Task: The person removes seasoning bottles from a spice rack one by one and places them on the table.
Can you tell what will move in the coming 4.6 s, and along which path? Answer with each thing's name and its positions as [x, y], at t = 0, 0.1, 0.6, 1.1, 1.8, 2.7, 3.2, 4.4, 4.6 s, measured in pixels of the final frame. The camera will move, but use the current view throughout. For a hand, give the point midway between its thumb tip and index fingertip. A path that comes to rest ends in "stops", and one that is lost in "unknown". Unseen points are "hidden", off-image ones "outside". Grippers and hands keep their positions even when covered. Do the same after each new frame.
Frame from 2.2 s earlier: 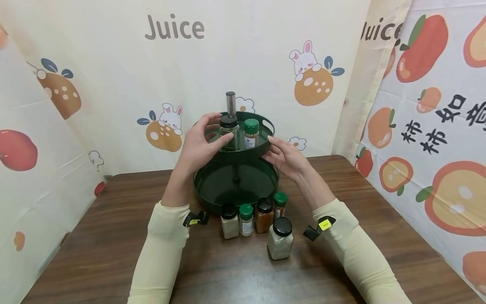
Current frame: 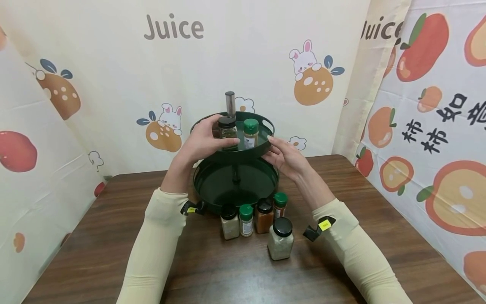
black-lidded square jar of green herbs: [228, 133] [228, 133] [228, 129] [227, 124] [223, 144] [242, 197] [252, 216] [263, 240] [262, 239]
left hand: [234, 131] [235, 131] [233, 124] [232, 117] [230, 137] [250, 195] [261, 217] [271, 243] [271, 242]

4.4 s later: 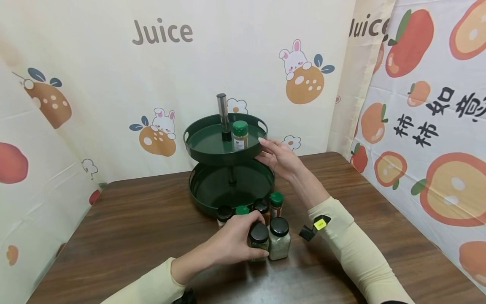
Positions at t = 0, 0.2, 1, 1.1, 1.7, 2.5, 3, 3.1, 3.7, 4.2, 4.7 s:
small green-capped seasoning bottle: [241, 136] [241, 136] [241, 136] [241, 136] [241, 136] [241, 136] [241, 136] [241, 136] [241, 136] [222, 138] [217, 138]
left hand: [267, 243] [267, 243] [266, 243] [266, 243] [264, 231] [252, 207] [241, 176] [235, 160] [213, 135] [215, 132] [221, 132]

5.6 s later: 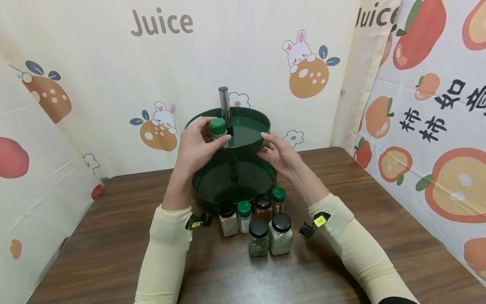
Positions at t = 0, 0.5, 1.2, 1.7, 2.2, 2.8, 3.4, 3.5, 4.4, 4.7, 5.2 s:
small green-capped seasoning bottle: [219, 133] [218, 130] [216, 129] [224, 150] [229, 190] [232, 219] [240, 235] [239, 236] [238, 244] stops
left hand: [224, 129] [222, 122] [218, 120] [228, 142] [236, 185] [241, 217] [248, 235] [248, 237] [246, 247] stops

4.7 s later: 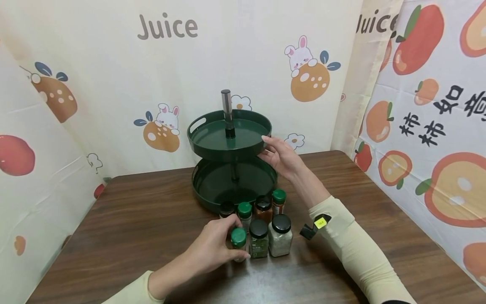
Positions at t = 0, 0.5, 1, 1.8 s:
left hand: [245, 248] [246, 247] [250, 243] [226, 203]

